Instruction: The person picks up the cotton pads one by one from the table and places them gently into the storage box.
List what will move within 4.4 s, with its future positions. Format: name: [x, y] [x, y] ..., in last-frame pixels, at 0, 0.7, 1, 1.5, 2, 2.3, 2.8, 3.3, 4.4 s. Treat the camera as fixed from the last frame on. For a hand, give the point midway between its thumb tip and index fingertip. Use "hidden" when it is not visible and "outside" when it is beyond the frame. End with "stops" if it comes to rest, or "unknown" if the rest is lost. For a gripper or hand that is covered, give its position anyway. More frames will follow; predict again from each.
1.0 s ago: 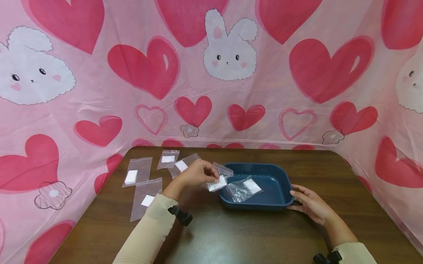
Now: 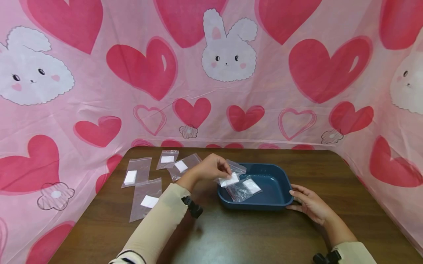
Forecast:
cotton pad in clear zip bag: [231, 175] [241, 174] [248, 176] [257, 181] [260, 183] [260, 191] stops
left hand: [231, 178] [242, 177] [248, 178] [258, 184] [259, 185] [259, 184] [258, 182] [254, 182] [245, 181]

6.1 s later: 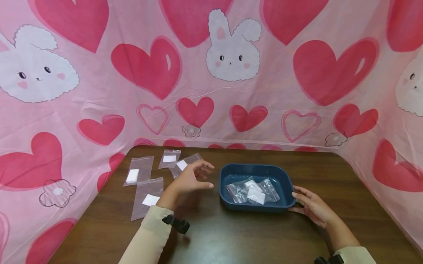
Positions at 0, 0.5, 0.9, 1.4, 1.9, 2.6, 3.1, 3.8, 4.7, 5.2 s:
cotton pad in clear zip bag: [147, 198] [147, 198] [147, 198] [147, 198] [147, 198] [147, 198] [147, 198] [146, 203] [151, 206] [155, 203]
left hand: [213, 177] [201, 182] [189, 185] [177, 189] [165, 191] [147, 194] [144, 199] [144, 205] [150, 207] [154, 205]

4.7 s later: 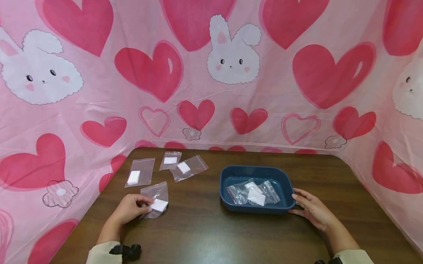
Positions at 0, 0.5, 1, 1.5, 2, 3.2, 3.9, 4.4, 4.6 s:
cotton pad in clear zip bag: [155, 200] [158, 198] [164, 194] [171, 191] [177, 189] [201, 181] [214, 178] [222, 178] [223, 178]
left hand: [151, 208] [155, 206] [157, 202] [164, 200] [170, 198] [196, 188] [210, 185] [217, 184] [219, 183]

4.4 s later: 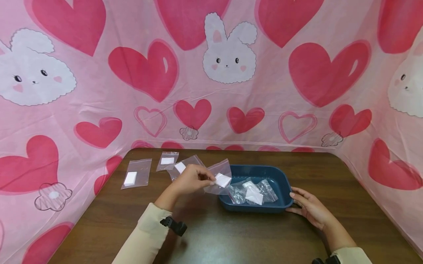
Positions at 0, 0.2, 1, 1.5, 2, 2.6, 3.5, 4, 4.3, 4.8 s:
cotton pad in clear zip bag: [219, 178] [221, 178] [230, 178] [236, 178] [245, 178] [251, 181] [251, 186] [249, 190] stops
left hand: [215, 184] [217, 183] [225, 180] [233, 179] [242, 178] [249, 178] [251, 181] [249, 177] [248, 174] [242, 172]

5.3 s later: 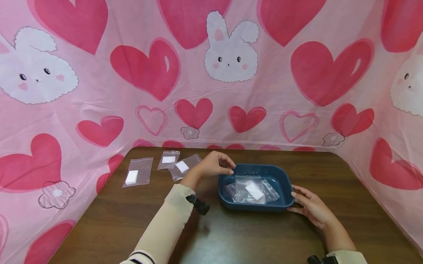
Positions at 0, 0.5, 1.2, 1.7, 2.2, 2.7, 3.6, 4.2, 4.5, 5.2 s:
left hand: [234, 172] [229, 175] [216, 174] [207, 172] [197, 172] [188, 170] [184, 168] [183, 173] stops

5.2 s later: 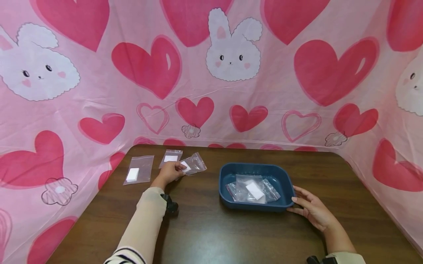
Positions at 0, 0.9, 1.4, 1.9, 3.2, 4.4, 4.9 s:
cotton pad in clear zip bag: [192, 164] [192, 166] [194, 165] [197, 165] [199, 160] [210, 161] [215, 161]
left hand: [184, 173] [184, 173] [185, 173] [188, 172] [189, 168] [200, 167] [205, 167]

